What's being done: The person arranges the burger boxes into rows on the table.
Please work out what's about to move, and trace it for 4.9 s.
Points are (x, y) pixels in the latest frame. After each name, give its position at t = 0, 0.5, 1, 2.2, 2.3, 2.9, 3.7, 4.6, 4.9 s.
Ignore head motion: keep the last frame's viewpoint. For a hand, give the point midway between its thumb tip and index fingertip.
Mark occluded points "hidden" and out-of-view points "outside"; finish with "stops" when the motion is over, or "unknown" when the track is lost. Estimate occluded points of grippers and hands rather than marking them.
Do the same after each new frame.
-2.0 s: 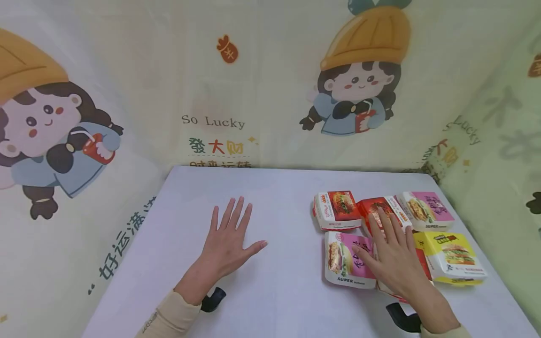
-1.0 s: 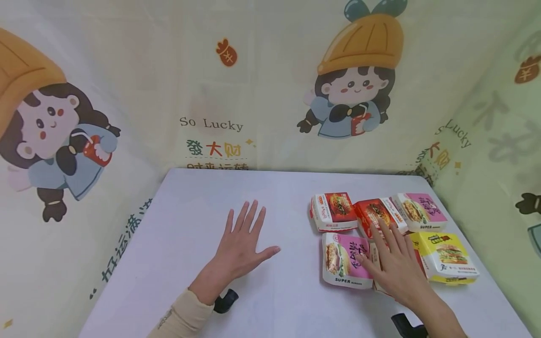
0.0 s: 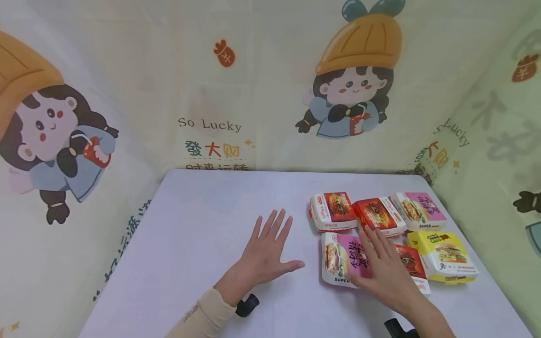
pink burger box: (345, 259) (345, 259) (345, 259) (343, 260) (343, 260) (341, 260) (337, 261) (328, 262) (321, 261)
right hand: (352, 253) (348, 263) (347, 266) (344, 268) (344, 267) (344, 268) (339, 271) (330, 272) (326, 273)

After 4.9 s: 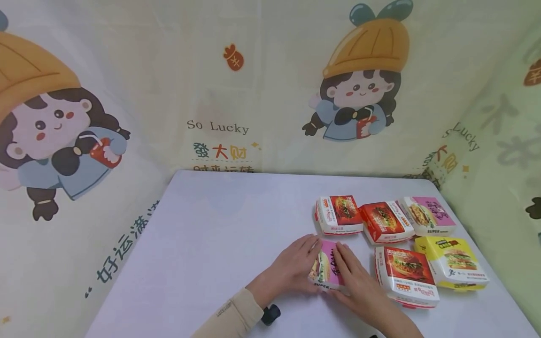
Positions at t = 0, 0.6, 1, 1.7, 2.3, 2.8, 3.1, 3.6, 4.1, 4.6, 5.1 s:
pink burger box: (326, 264) (312, 265) (302, 267) (284, 264) (273, 262) (269, 263) (268, 263) (265, 263) (264, 263) (264, 265) (263, 267)
left hand: (323, 268) (309, 268) (299, 269) (279, 267) (268, 265) (265, 267) (264, 267) (261, 267) (258, 266) (259, 269) (261, 270)
right hand: (331, 275) (318, 275) (308, 278) (290, 276) (279, 273) (276, 274) (275, 274) (275, 274) (272, 273) (272, 276) (271, 278)

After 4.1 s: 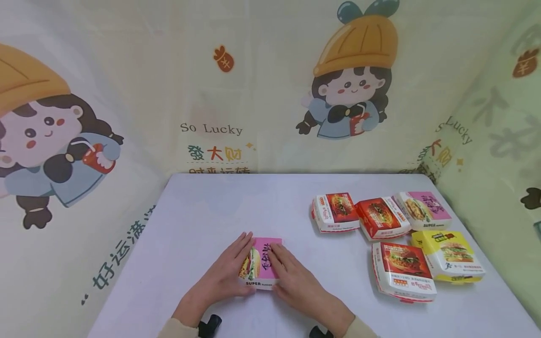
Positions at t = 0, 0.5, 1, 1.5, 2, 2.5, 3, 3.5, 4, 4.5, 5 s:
left hand: (255, 267) (256, 269) (258, 271) (261, 271) (263, 270) (276, 267) (287, 264) (297, 262) (306, 262) (320, 265) (336, 268)
right hand: (269, 273) (269, 276) (268, 278) (270, 277) (283, 272) (298, 265) (311, 262) (323, 263) (336, 262) (359, 264) (377, 264)

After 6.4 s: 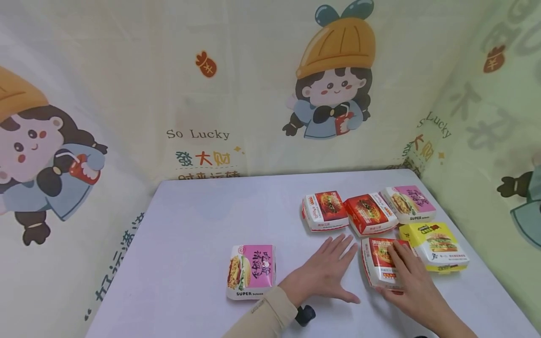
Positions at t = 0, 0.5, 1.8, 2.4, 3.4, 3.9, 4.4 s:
red and white burger box: (391, 265) (392, 265) (393, 266) (390, 266) (381, 266) (375, 264) (366, 263)
left hand: (362, 276) (378, 279) (387, 271) (385, 269) (377, 270) (371, 268) (364, 267)
right hand: (383, 270) (387, 273) (385, 274) (387, 275) (382, 275) (377, 274) (371, 273)

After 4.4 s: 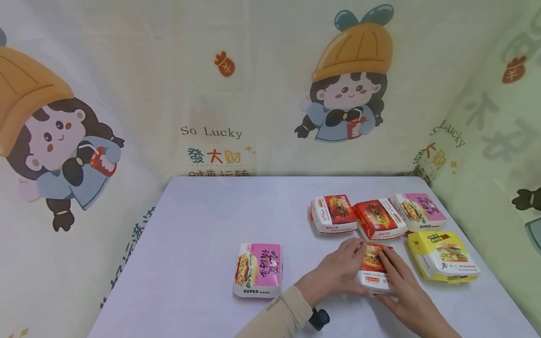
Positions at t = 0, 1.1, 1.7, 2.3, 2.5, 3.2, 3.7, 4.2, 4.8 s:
red and white burger box: (374, 268) (360, 267) (352, 267) (342, 264) (340, 263) (333, 263) (328, 263) (326, 263) (323, 265)
left hand: (372, 271) (358, 271) (350, 273) (340, 268) (338, 267) (333, 266) (327, 267) (323, 267) (321, 269)
right hand: (378, 278) (366, 278) (356, 278) (347, 275) (345, 273) (339, 273) (334, 274) (330, 274) (328, 275)

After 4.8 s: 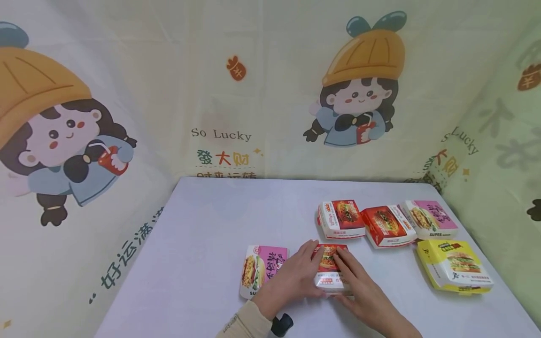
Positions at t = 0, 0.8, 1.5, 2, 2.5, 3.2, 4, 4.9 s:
left hand: (328, 274) (329, 275) (324, 255) (320, 239) (319, 231) (320, 222) (330, 214) (340, 220)
right hand: (335, 280) (333, 278) (342, 263) (348, 249) (348, 241) (348, 232) (345, 225) (344, 226)

